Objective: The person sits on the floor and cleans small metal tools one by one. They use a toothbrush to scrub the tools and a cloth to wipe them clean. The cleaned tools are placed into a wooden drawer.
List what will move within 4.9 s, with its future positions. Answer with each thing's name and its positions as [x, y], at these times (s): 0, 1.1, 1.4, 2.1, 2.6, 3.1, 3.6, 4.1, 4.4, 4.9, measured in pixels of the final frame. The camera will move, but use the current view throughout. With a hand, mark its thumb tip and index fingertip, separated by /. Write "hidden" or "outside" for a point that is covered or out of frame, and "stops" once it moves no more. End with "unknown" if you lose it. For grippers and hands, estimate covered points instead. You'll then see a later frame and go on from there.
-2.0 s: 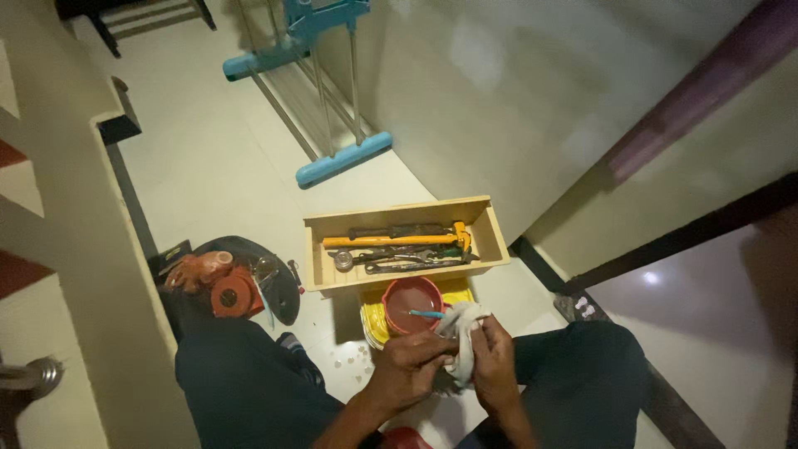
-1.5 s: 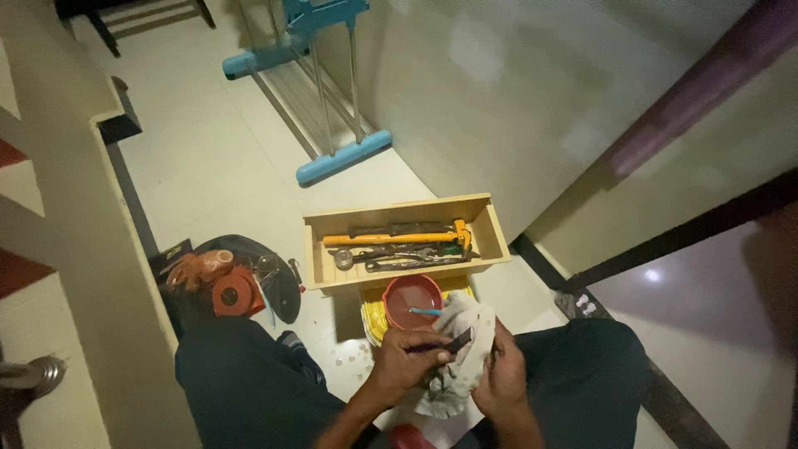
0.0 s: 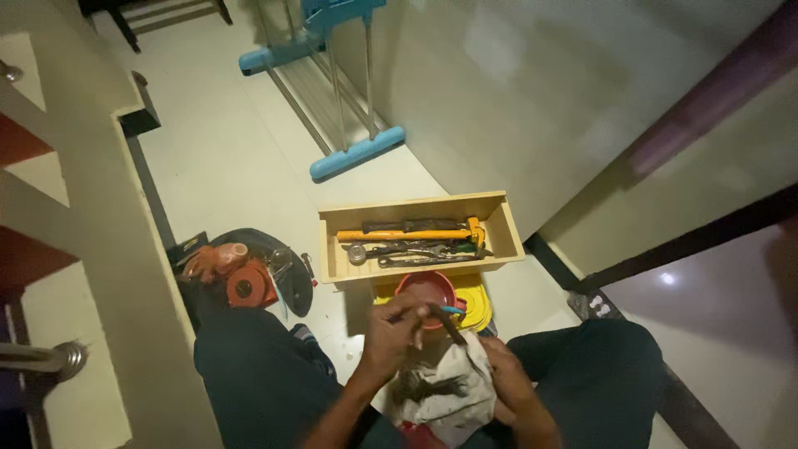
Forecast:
off-white cloth rag: [449, 389] [454, 371] [444, 382] [453, 400] [453, 391] [539, 346] [540, 297] [519, 303] stops
dark metal hex key: [446, 323] [453, 347] [454, 348] [457, 352] [453, 333] [415, 290] [407, 276] [424, 247] [423, 244] hidden
left hand: [427, 308]/[434, 309] [440, 333]/[442, 326] [449, 340]/[454, 334] [442, 339]/[459, 335] [433, 314]/[444, 309] [398, 288]/[409, 283] [393, 276]/[401, 268] [404, 250]/[410, 238] [407, 239]/[415, 230] [402, 257]/[402, 251]
right hand: [473, 340]/[455, 338] [484, 326]/[460, 324] [454, 342]/[450, 334] [472, 346]/[448, 339] [464, 369]/[452, 375] [611, 282]/[599, 300] [582, 253]/[600, 236] [434, 258]/[432, 250] [435, 253]/[434, 248] [459, 246]/[468, 239]

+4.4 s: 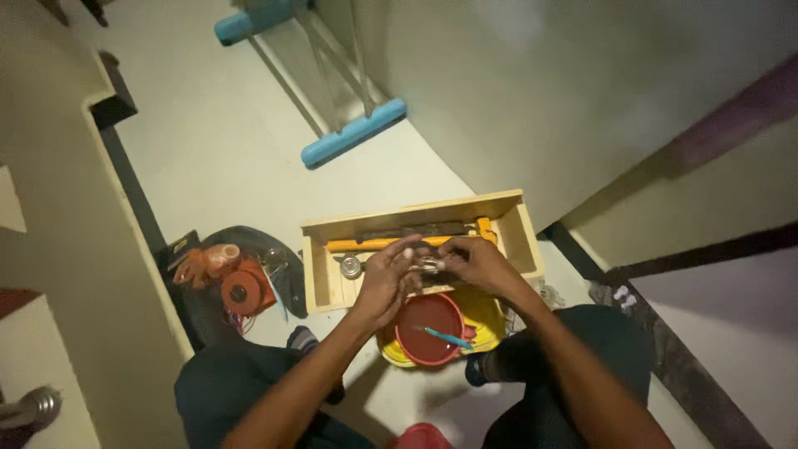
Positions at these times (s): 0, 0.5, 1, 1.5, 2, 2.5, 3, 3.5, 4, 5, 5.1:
dark metal hex key: hidden hidden hidden hidden hidden hidden hidden [254, 275] [398, 294] [428, 313] [429, 314]
teal and white toothbrush: [448, 338] [448, 338] [448, 338] [448, 338] [448, 338] [448, 338] [448, 338] [448, 338] [448, 346] [480, 338] [478, 344]
left hand: [410, 251]/[420, 237] [406, 265]/[406, 257] [407, 265]/[409, 260] [378, 259]/[378, 234] [298, 261]/[303, 261] [323, 254]/[315, 249] [309, 254]/[307, 257] [252, 266]/[245, 259] [401, 300]/[408, 292] [420, 333]/[428, 323] [424, 336]/[429, 323]
right hand: [444, 264]/[443, 256] [472, 245]/[482, 235] [504, 216]/[507, 208] [516, 213]/[523, 217] [549, 211]/[556, 210] [563, 220]/[575, 224] [551, 228]/[561, 229] [463, 317]/[468, 304] [480, 336]/[481, 331] [501, 363]/[492, 357] [496, 370]/[490, 362]

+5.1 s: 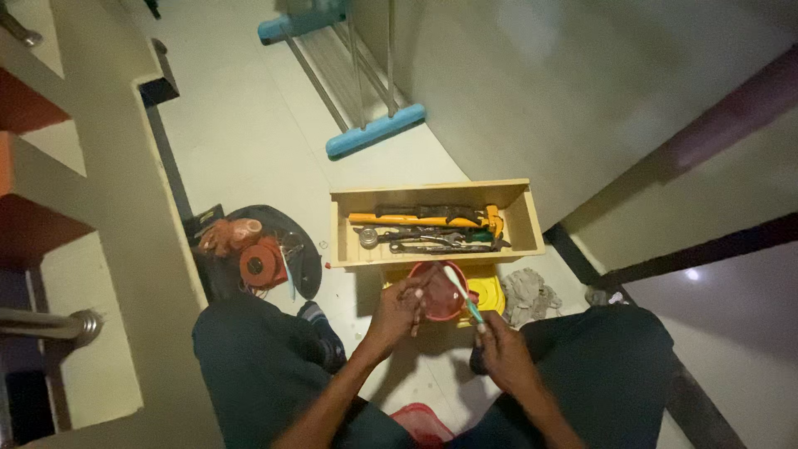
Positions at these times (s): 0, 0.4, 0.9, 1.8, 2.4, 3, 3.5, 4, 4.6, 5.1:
teal and white toothbrush: [466, 298] [448, 303] [463, 289] [448, 299] [453, 299] [447, 302] [462, 292] [448, 302] [443, 303] [476, 267]
right hand: [481, 326]/[476, 321] [472, 331]/[470, 315] [475, 325]/[474, 310] [472, 330]/[467, 308] [473, 327]/[472, 311] [469, 329]/[466, 317] [475, 327]/[473, 315] [471, 330]/[468, 313] [469, 333]/[466, 312] [468, 288]/[475, 284]

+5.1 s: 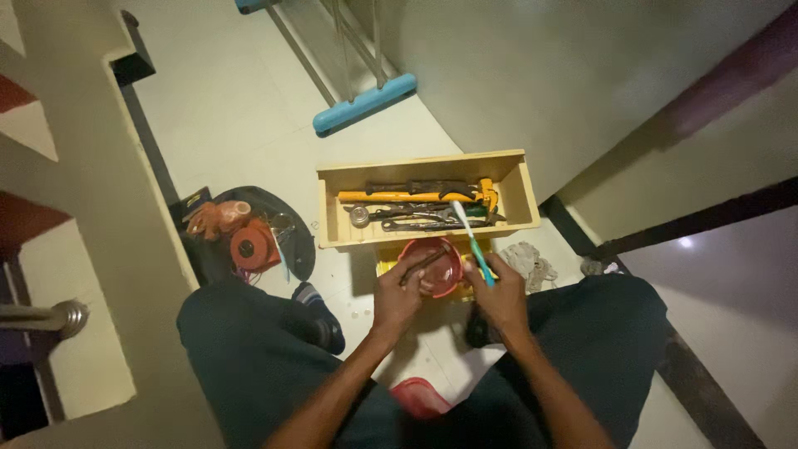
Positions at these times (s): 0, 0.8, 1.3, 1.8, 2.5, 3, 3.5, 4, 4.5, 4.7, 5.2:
teal and white toothbrush: [474, 244] [465, 240] [441, 280] [460, 266] [439, 278] [453, 268] [453, 268] [457, 265] [454, 269] [441, 280] [443, 278]
left hand: [422, 272]/[428, 255] [423, 269]/[429, 271] [420, 266]/[422, 256] [416, 268]/[420, 255] [413, 264]/[415, 253] [411, 264]/[412, 257] [411, 268]/[414, 253] [408, 276]/[415, 253] [408, 280]/[415, 254] [407, 272]/[411, 254] [405, 270]/[411, 253]
right hand: [467, 266]/[474, 262] [467, 262]/[470, 252] [464, 307]/[462, 286] [478, 299]/[472, 286] [462, 302]/[460, 281] [468, 298]/[466, 290] [468, 296]/[465, 285] [473, 297]/[470, 286] [468, 297]/[465, 284] [459, 307]/[457, 292] [462, 306]/[459, 291]

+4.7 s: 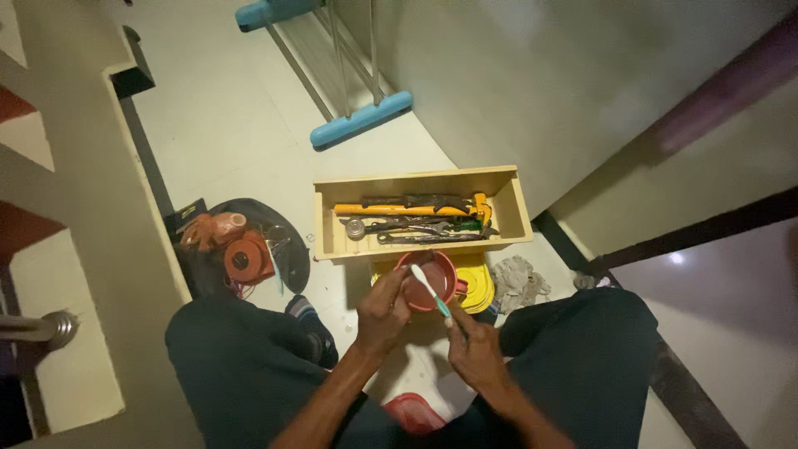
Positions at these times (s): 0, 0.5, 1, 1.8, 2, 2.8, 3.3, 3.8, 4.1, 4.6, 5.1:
teal and white toothbrush: [434, 294] [436, 293] [439, 291] [442, 289] [433, 294] [453, 278] [454, 278] [452, 276] [447, 254] [430, 247] [419, 254]
left hand: [400, 286]/[405, 268] [398, 284]/[405, 267] [402, 280]/[410, 280] [406, 276]/[412, 302] [403, 274]/[410, 301] [405, 276]/[407, 301] [401, 275]/[402, 299] [400, 275]/[396, 297] [406, 277]/[409, 301] [416, 280]/[408, 259] [411, 283]/[423, 270]
right hand: [452, 321]/[450, 307] [455, 320]/[452, 305] [458, 318]/[455, 301] [459, 317]/[457, 299] [456, 323]/[453, 300] [468, 308]/[466, 293] [469, 307]/[468, 293] [468, 301]/[464, 293] [439, 282]/[442, 273] [429, 276]/[430, 268] [428, 275]/[432, 268]

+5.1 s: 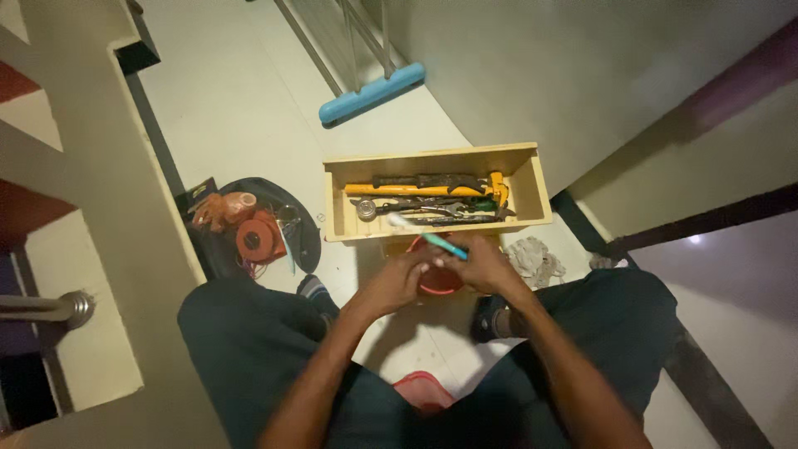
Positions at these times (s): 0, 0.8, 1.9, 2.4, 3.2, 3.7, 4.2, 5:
teal and white toothbrush: [430, 237] [452, 270] [458, 266] [465, 262] [454, 265] [455, 268] [460, 278] [462, 266]
left hand: [423, 267]/[435, 253] [420, 261]/[418, 284] [426, 269]/[428, 275] [428, 269]/[424, 277] [426, 271]/[422, 272] [428, 268]/[433, 259] [428, 268]/[428, 263] [427, 270]/[425, 266]
right hand: [440, 259]/[444, 252] [474, 291]/[474, 289] [474, 293]/[476, 288] [482, 284]/[485, 289] [471, 300]/[473, 294] [470, 299]/[474, 293] [475, 310]/[479, 305] [478, 301]/[481, 296]

